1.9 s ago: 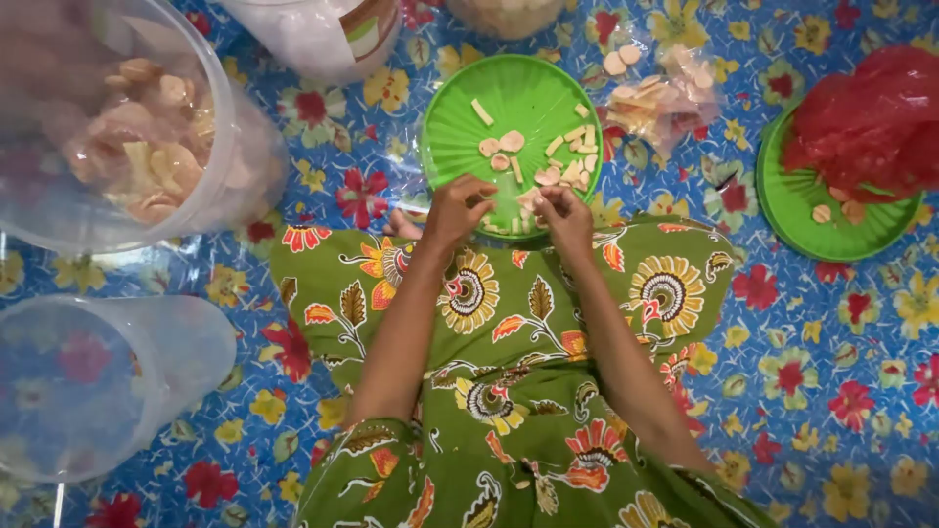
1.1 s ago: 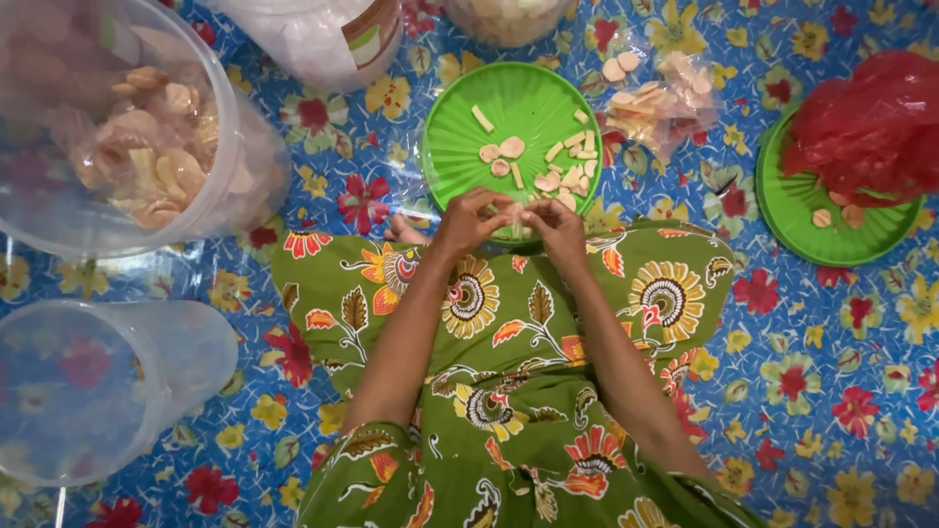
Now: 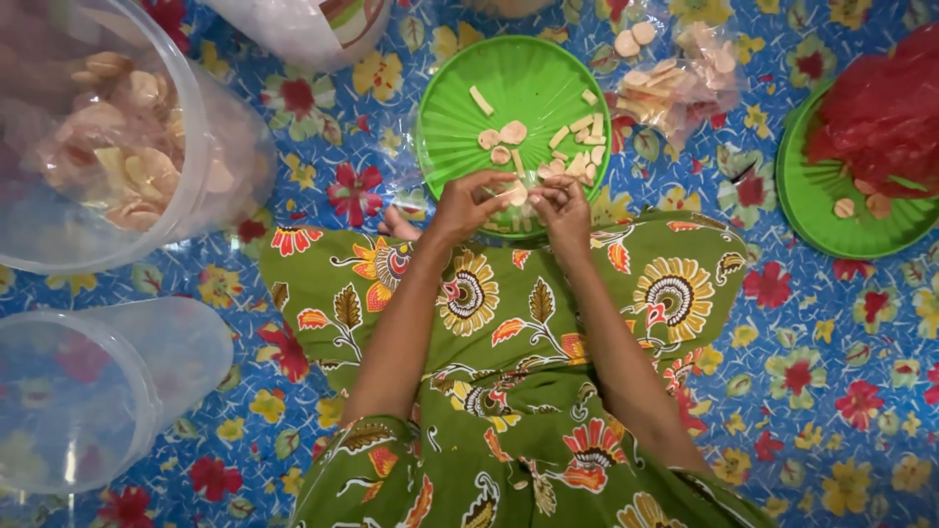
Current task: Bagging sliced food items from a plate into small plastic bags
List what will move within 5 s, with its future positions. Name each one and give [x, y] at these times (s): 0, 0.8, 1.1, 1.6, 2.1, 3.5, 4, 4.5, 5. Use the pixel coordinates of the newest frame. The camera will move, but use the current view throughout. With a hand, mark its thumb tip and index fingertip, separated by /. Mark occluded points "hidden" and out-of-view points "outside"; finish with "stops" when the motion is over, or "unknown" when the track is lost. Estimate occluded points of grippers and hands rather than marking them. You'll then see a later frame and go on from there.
small clear plastic bag: [514, 198] [500, 193] [500, 191] [507, 194] [512, 194] [516, 210] [496, 175] [479, 154] [496, 173]
round pink slice: [500, 154] [500, 154] [500, 154] [500, 154] [500, 154] [500, 154] [500, 154] [514, 164] [530, 176]
round pink slice: hidden [566, 201] [566, 194] [544, 191] [534, 190] [506, 225] [487, 185] [470, 164] [487, 183]
left hand: [508, 205]/[513, 175] [487, 193]/[483, 173] [490, 196]/[487, 177] [499, 195]/[499, 175] [513, 196]/[514, 175] [510, 216]/[511, 190] [480, 181]/[476, 143] [459, 158]/[442, 123] [480, 178]/[478, 141]
right hand: [531, 198]/[550, 182] [580, 205]/[581, 193] [563, 209]/[574, 190] [552, 196]/[562, 187] [544, 193]/[552, 183] [529, 211]/[533, 205] [534, 186]/[537, 179] [506, 161]/[505, 147] [527, 183]/[535, 172]

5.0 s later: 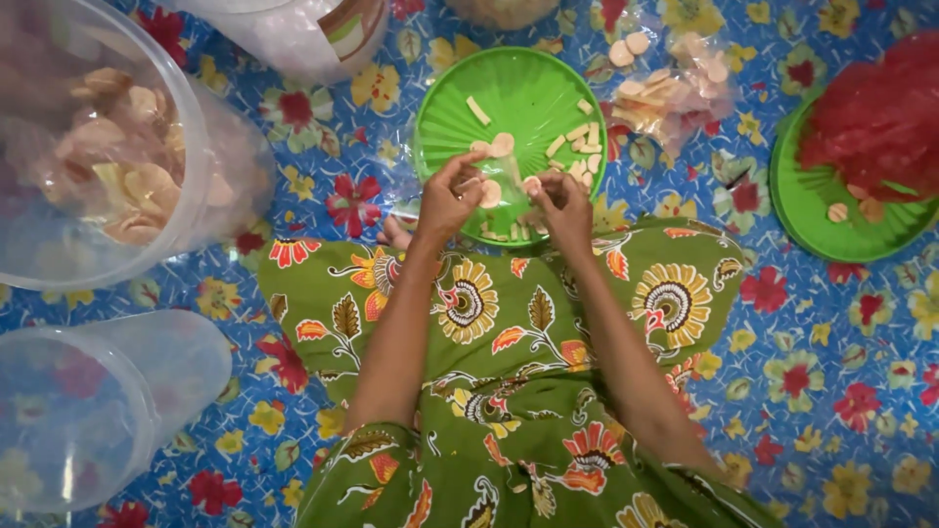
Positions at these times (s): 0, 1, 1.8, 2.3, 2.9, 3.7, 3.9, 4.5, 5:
small clear plastic bag: [497, 182] [509, 215] [506, 217] [505, 221] [521, 194] [637, 47] stops
round pink slice: [531, 185] [523, 215] hidden hidden hidden hidden hidden hidden hidden
round pink slice: [489, 192] [503, 230] hidden hidden hidden hidden hidden hidden hidden
left hand: [482, 187]/[480, 151] [508, 223]/[504, 184] [503, 198]/[505, 193] [508, 199]/[504, 201] [487, 175]/[488, 164] [483, 192]/[479, 200] [442, 180]/[439, 162] [395, 168]/[367, 146] [393, 172]/[382, 157]
right hand: [529, 191]/[536, 180] [521, 224]/[529, 201] [516, 216]/[521, 208] [519, 210]/[522, 209] [542, 209]/[540, 213] [587, 195]/[588, 181] [550, 210]/[549, 195] stops

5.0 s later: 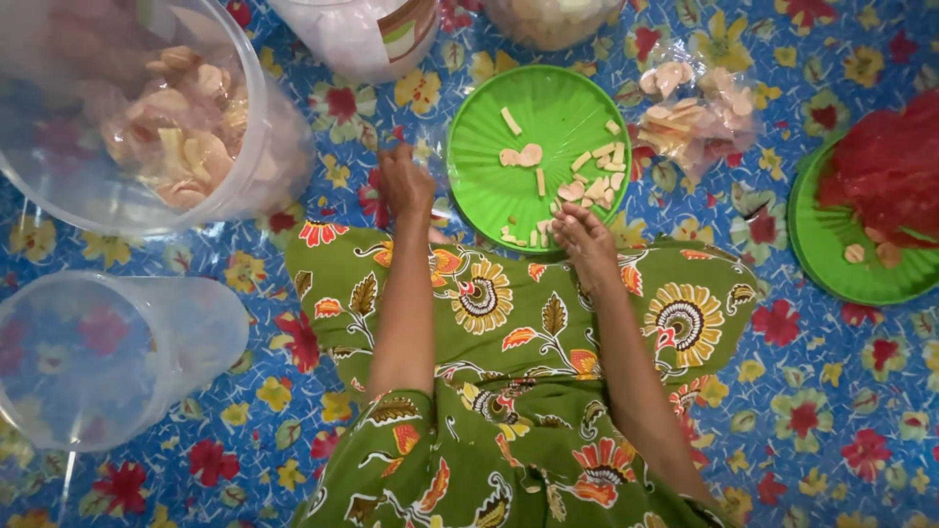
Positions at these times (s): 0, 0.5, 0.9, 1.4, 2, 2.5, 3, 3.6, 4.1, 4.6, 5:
small clear plastic bag: [417, 150] [475, 161] [538, 242] [532, 238] [525, 208] [525, 210] [537, 233] [531, 222] [527, 205] stops
left hand: [424, 172]/[415, 157] [471, 190]/[453, 145] [527, 243]/[525, 206] [515, 204]/[513, 206] [502, 179]/[500, 177] [494, 181]/[489, 182] [538, 239]/[534, 229] [531, 235]/[528, 235] [534, 234]/[532, 230] stops
right hand: [568, 220]/[568, 207] [572, 220]/[566, 209] [564, 230]/[565, 224] [557, 224]/[558, 222] [547, 220]/[551, 203] [553, 223]/[552, 222] [535, 235]/[540, 236] [529, 237]/[534, 230] [537, 226]/[547, 217] stops

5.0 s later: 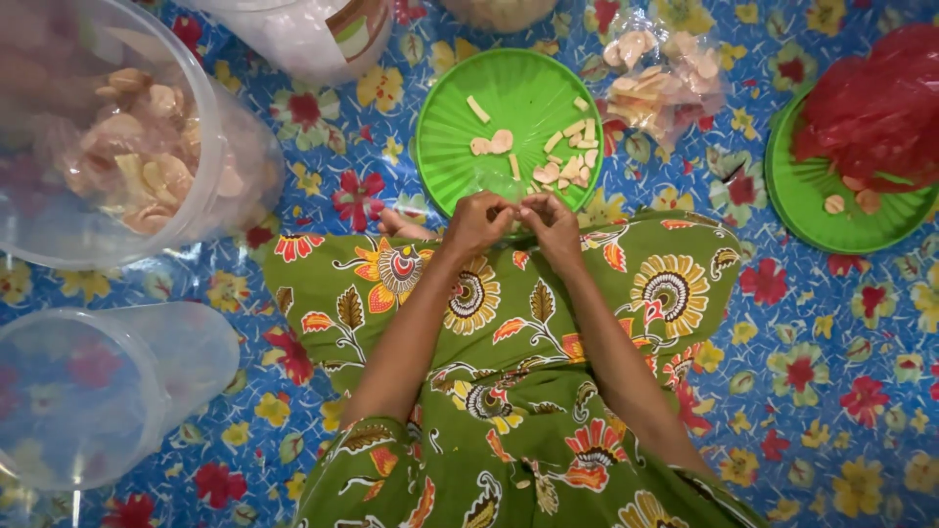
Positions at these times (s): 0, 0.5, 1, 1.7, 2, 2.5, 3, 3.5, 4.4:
small clear plastic bag: [506, 191] [506, 191] [503, 195] [514, 196] [515, 206] [481, 154] [474, 145] [506, 188] [513, 204]
round pink slice: [502, 141] [502, 141] [502, 141] [502, 141] [502, 141] [502, 141] [497, 148] [527, 190] [517, 208]
left hand: [513, 215]/[511, 212] [514, 219]/[508, 216] [519, 220]/[509, 218] [472, 180]/[473, 164] [509, 217]/[506, 182] [465, 162]/[453, 146] [462, 156]/[451, 140] [493, 190]/[489, 171] [506, 213]/[502, 190]
right hand: [519, 212]/[523, 202] [524, 215]/[523, 209] [526, 224]/[510, 222] [547, 211]/[534, 199] [527, 206]/[512, 206] [525, 151]/[518, 138] [507, 158]/[509, 148] [536, 195]/[539, 181] [524, 214]/[532, 194]

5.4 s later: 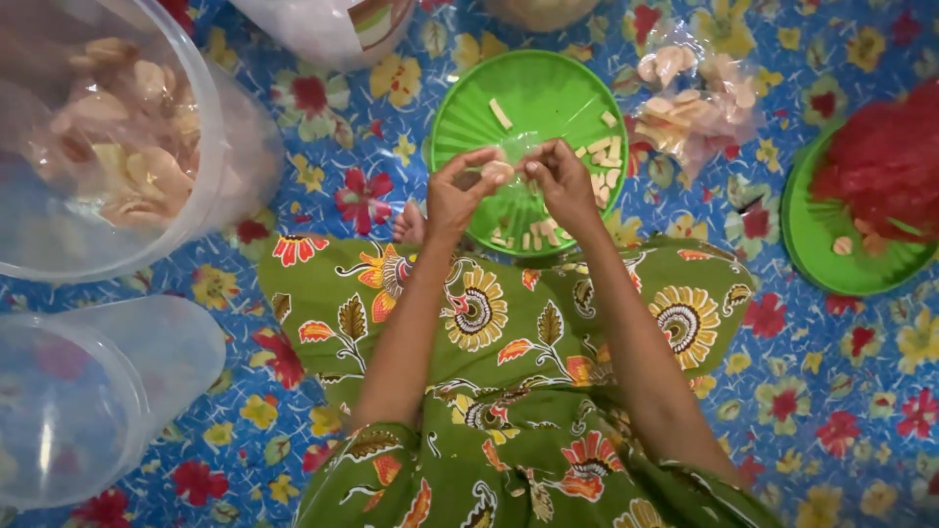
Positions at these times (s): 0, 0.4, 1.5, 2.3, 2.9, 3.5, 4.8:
small clear plastic bag: [508, 161] [472, 134] [529, 211] [528, 198] [522, 185] [530, 202] [527, 214]
round pink slice: [497, 173] [453, 146] [515, 214] [512, 205] [508, 189] [515, 206] hidden
round pink slice: hidden hidden [543, 223] [529, 207] [526, 191] [531, 208] hidden
left hand: [504, 176]/[491, 148] [463, 149]/[440, 128] [524, 223]/[519, 192] [518, 214]/[510, 177] [517, 200]/[503, 159] [523, 219]/[519, 180] [517, 211]/[513, 180]
right hand: [529, 164]/[532, 154] [511, 159]/[508, 142] [550, 226]/[552, 214] [566, 219]/[571, 207] [559, 201]/[565, 196] [556, 212]/[560, 206] [550, 209]/[555, 207]

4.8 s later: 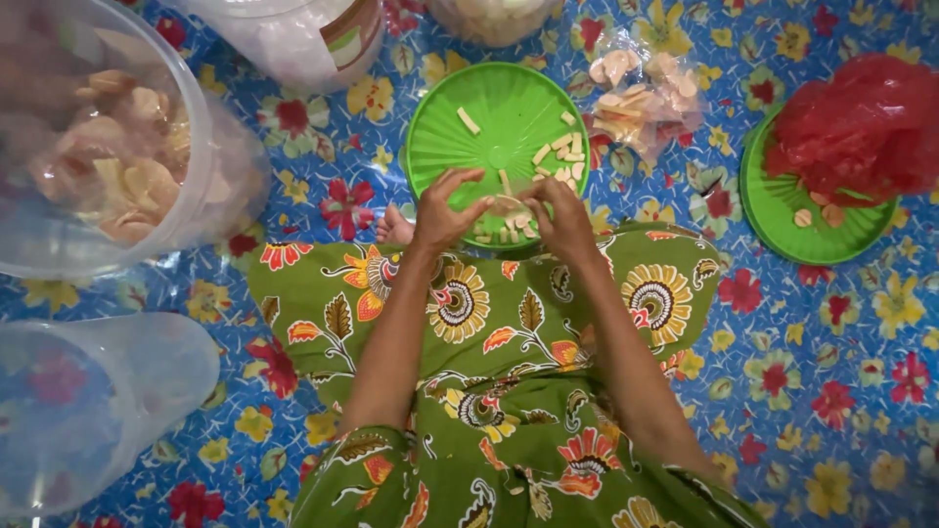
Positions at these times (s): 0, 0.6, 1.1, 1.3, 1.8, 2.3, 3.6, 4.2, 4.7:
small clear plastic bag: [503, 210] [491, 195] [493, 216] [495, 228] [537, 171] [676, 97] stops
clear plastic tub of loose slices: [491, 15] [491, 15] [491, 15] [491, 15] [491, 15] [491, 15] outside outside [553, 25]
left hand: [491, 201]/[484, 172] [476, 182]/[475, 174] [488, 202]/[486, 201] [492, 203]/[489, 212] [443, 175]/[451, 170] [473, 190]/[469, 178] outside [469, 62]/[434, 15] [470, 148]/[435, 106]
right hand: [524, 201]/[528, 198] [505, 192]/[513, 171] [510, 210]/[513, 207] [509, 222]/[518, 223] [566, 186]/[565, 181] [644, 170]/[654, 162] [618, 194]/[618, 184] [620, 196]/[621, 184] [562, 139]/[573, 104]

